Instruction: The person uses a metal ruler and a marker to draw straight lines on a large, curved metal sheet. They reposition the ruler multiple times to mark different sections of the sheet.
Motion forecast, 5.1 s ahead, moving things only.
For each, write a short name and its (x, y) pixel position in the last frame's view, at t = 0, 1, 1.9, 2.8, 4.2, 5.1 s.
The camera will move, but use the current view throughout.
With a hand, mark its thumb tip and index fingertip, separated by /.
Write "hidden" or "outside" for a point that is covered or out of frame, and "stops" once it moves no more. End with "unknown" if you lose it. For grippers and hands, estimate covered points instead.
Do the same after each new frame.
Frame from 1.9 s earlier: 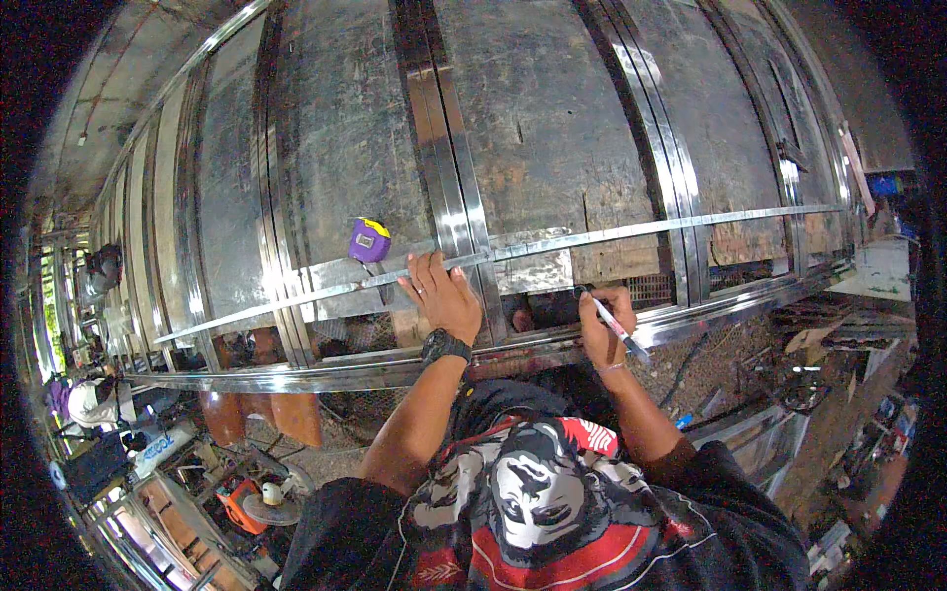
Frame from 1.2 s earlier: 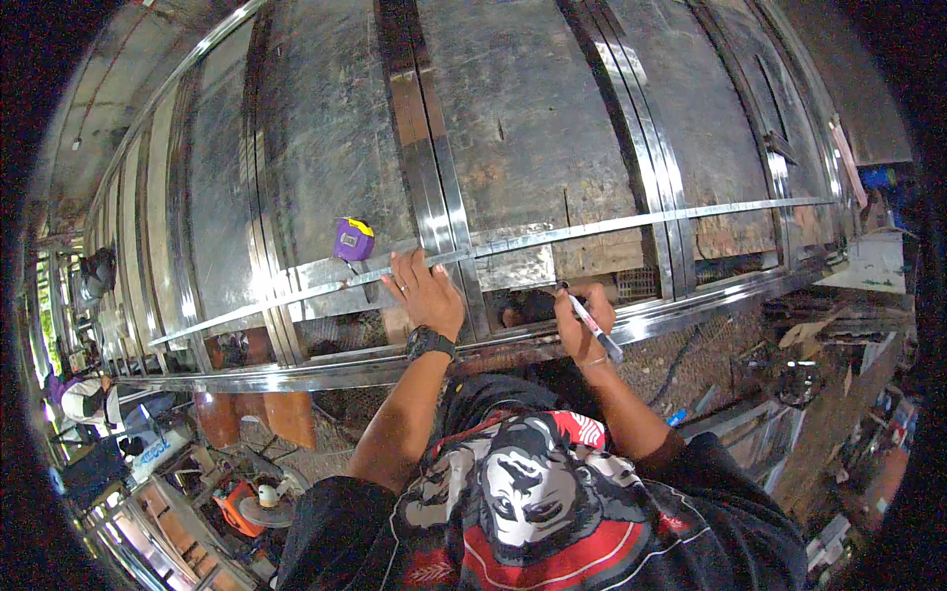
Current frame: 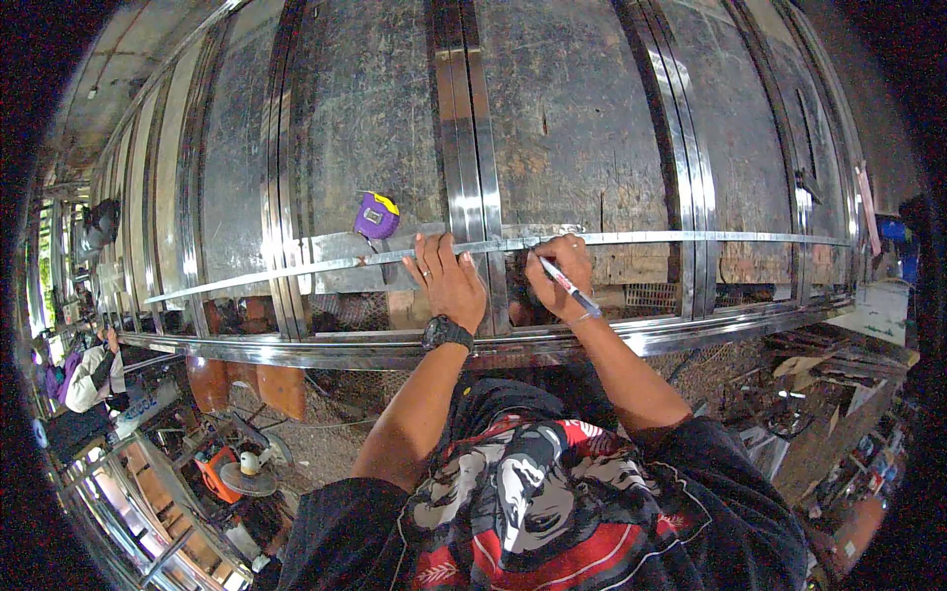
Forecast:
long thin metal strip: (506, 244) (504, 246) (505, 244) (536, 242) (568, 248) (511, 259)
white marker pen: (565, 284) (550, 283) (546, 282) (721, 305) (754, 270) (628, 233)
left hand: (466, 257)/(447, 236) (466, 259)/(448, 236) (466, 257)/(448, 235) (447, 259)/(432, 244) (482, 285)/(456, 266) (461, 274)/(448, 275)
right hand: (532, 258)/(540, 256) (517, 259)/(526, 255) (516, 256)/(525, 254) (720, 267)/(729, 250) (732, 256)/(729, 246) (584, 233)/(595, 226)

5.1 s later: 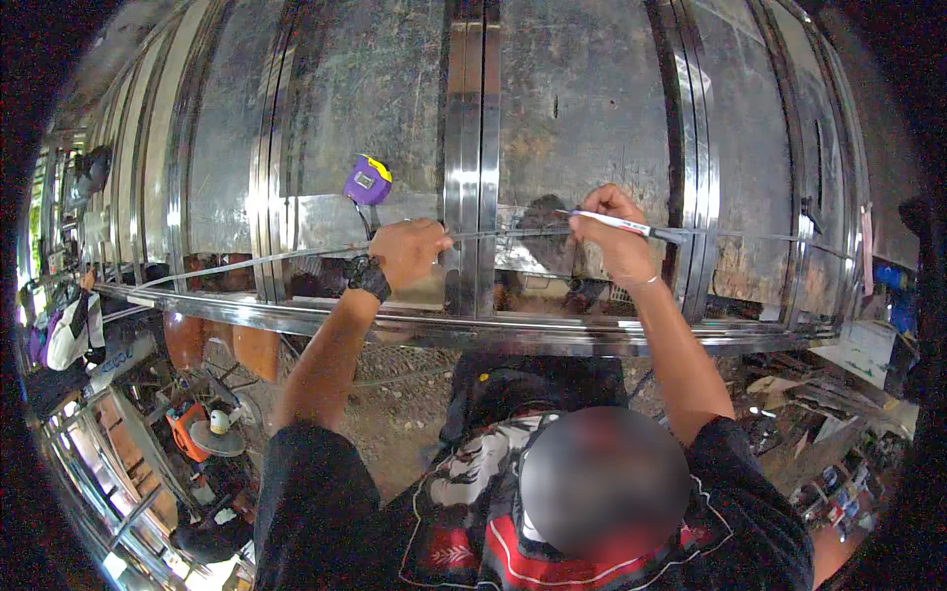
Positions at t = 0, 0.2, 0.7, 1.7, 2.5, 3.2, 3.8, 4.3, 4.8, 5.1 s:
white marker pen: (624, 225) (583, 223) (566, 223) (586, 219) (701, 222) (592, 222) (591, 221) (684, 207) (660, 217) (659, 218)
right hand: (580, 217)/(592, 212) (528, 213)/(551, 227) (519, 211)/(542, 225) (536, 204)/(556, 224) (658, 193)/(667, 214) (550, 209)/(572, 224) (550, 210)/(571, 223) (642, 188)/(658, 209) (615, 206)/(633, 222) (614, 206)/(632, 222)

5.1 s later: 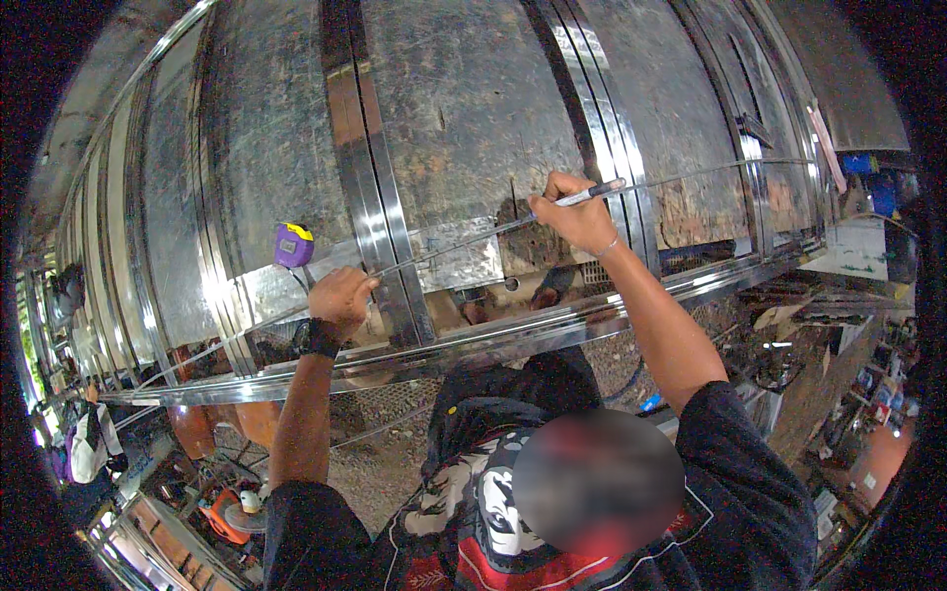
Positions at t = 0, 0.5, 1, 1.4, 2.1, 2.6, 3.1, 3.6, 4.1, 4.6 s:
long thin metal strip: (429, 256) (427, 257) (434, 254) (435, 254) (437, 253) (439, 253) (438, 253) (435, 254) (450, 243) (417, 267)
white marker pen: (582, 195) (581, 196) (597, 191) (594, 192) (606, 189) (606, 189) (622, 186) (621, 186) (742, 154) hidden
left hand: (372, 284)/(363, 286) (371, 284)/(362, 286) (370, 285)/(360, 287) (368, 283)/(359, 287) (366, 284)/(357, 290) (366, 284)/(358, 290) (365, 285)/(355, 289) (362, 286)/(353, 291) (358, 290)/(355, 289) (363, 302)/(364, 291)
right hand: (531, 200)/(555, 210) (532, 200)/(556, 210) (550, 193)/(572, 205) (544, 195)/(568, 207) (559, 191)/(580, 203) (559, 189)/(580, 201) (576, 186)/(598, 198) (574, 188)/(596, 201) (724, 119)/(711, 115) (754, 115)/(750, 120)

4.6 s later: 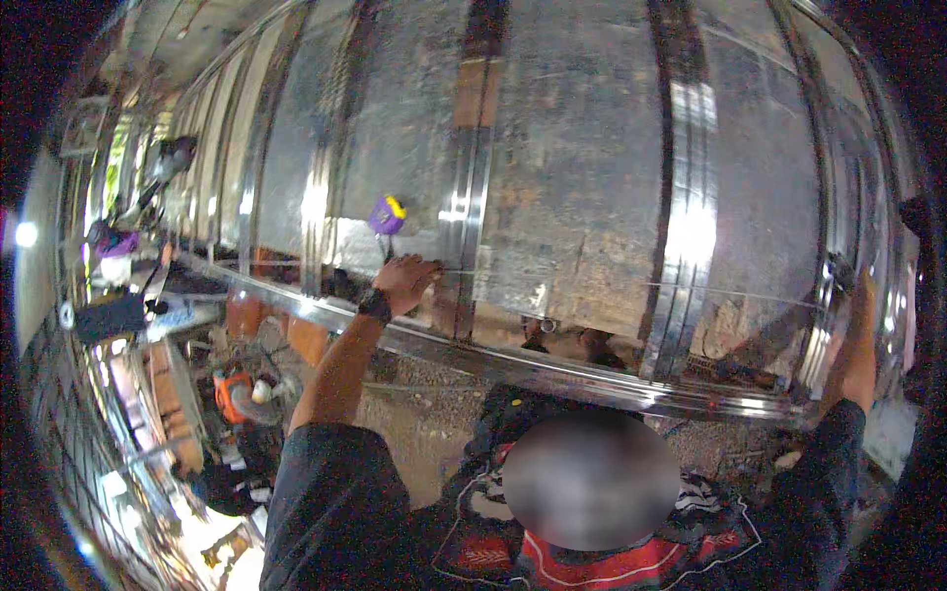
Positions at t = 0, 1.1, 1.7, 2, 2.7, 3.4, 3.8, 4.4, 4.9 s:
long thin metal strip: (488, 275) (486, 284) (523, 281) (494, 279) (493, 276) (489, 271) (490, 271) (469, 268) (486, 270)
white marker pen: hidden (661, 541) (471, 382) (417, 314) (415, 305) (408, 295) (401, 293) (354, 279) (405, 305)
steel try square with black handle: (849, 254) (725, 422) (483, 334) (457, 299) (462, 311) (459, 312) (456, 309) (427, 308) (452, 313)
left hand: (430, 282)/(436, 273) (452, 278)/(447, 285) (456, 273)/(461, 274) (472, 265)/(463, 279) (470, 261)/(463, 272) (466, 255)/(454, 266) (466, 245)/(456, 266) (454, 210)/(443, 262) (456, 258)/(456, 266)
right hand: (853, 265)/(848, 269) (660, 504)/(662, 495) (441, 355)/(470, 348) (403, 305)/(425, 293) (397, 304)/(402, 292) (389, 297)/(391, 296) (383, 296)/(389, 303) (350, 291)/(363, 303) (386, 299)/(382, 305)

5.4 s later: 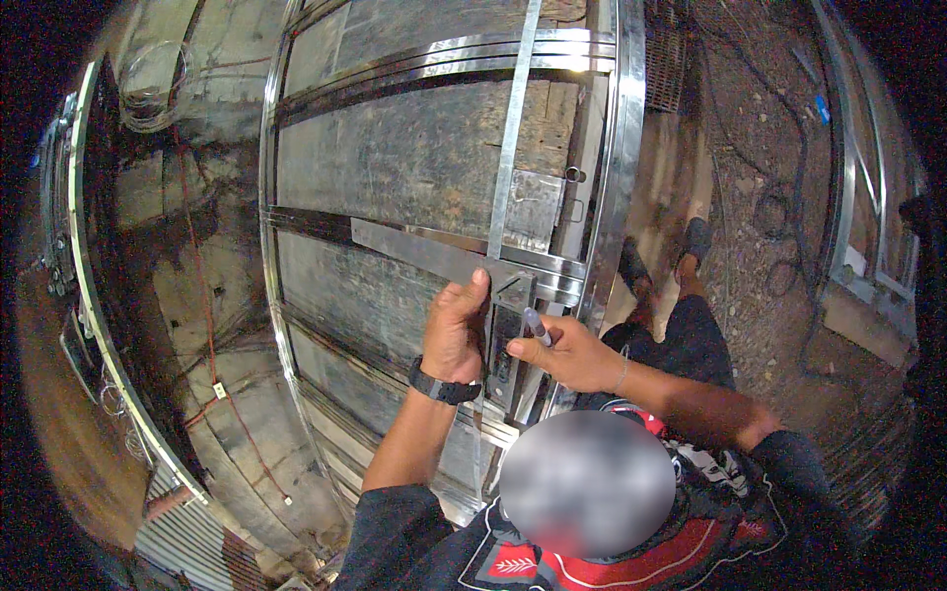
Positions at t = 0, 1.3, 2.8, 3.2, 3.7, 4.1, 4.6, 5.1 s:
long thin metal strip: (496, 244) (518, 237) (473, 236) (460, 241) (449, 257) (463, 258) (471, 252) (515, 213)
white marker pen: (537, 327) (574, 244) (791, 241) (789, 239) (758, 230) (750, 223) (755, 235) (674, 250)
steel try square with black handle: (476, 269) (486, 275) (674, 129) (642, 148) (600, 159) (604, 166) (597, 166) (553, 237)
left hand: (478, 270)/(480, 295) (500, 275)/(508, 296) (472, 267)/(469, 262) (457, 265)/(451, 259) (448, 282)/(445, 278) (460, 285)/(461, 280) (470, 280)/(469, 276) (509, 270)/(505, 265)
right hand: (507, 348)/(502, 347) (523, 257)/(532, 247) (729, 175)/(769, 166) (719, 187)/(761, 177) (680, 184)/(719, 165) (675, 189)/(710, 167) (674, 193)/(710, 170) (605, 246)/(633, 216)

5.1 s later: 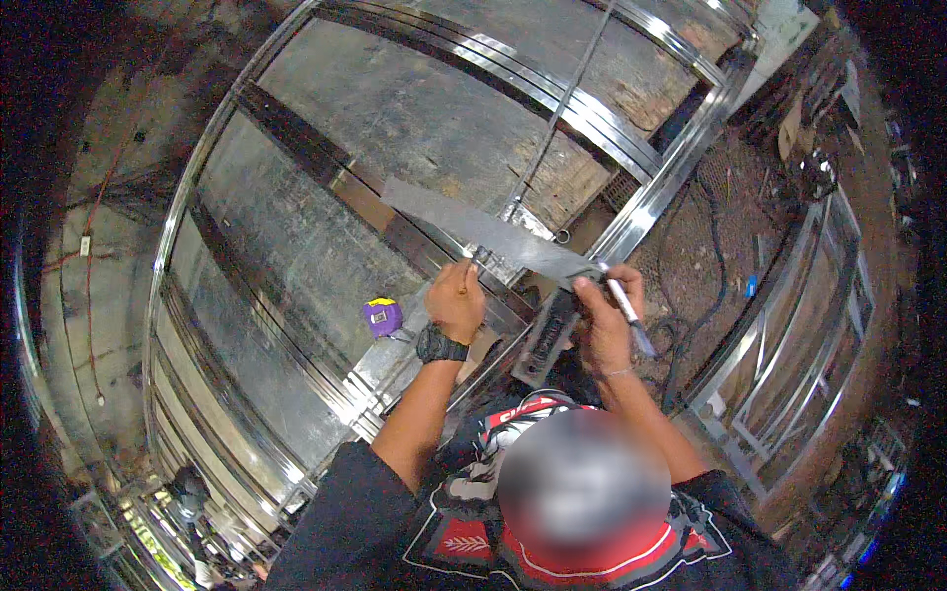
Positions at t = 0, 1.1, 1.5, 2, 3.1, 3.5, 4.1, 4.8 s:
long thin metal strip: (500, 226) (520, 235) (547, 241) (509, 231) (351, 256) (317, 338) (367, 352) (357, 329)
white marker pen: (626, 307) (614, 317) (595, 317) (568, 313) hidden hidden hidden hidden
steel try square with black handle: (540, 257) (530, 266) (531, 258) (507, 262) (392, 340) (396, 374) (387, 394) (360, 368)
left hand: (470, 268)/(466, 262) (502, 270)/(508, 268) (516, 271)/(525, 269) (483, 254)/(493, 265) (328, 284)/(394, 315) (315, 344)/(384, 330) (307, 378)/(376, 344) (299, 331)/(364, 341)
right hand: (579, 283)/(606, 273) (570, 293)/(595, 284) (557, 281)/(584, 275) (525, 284)/(557, 267) unknown

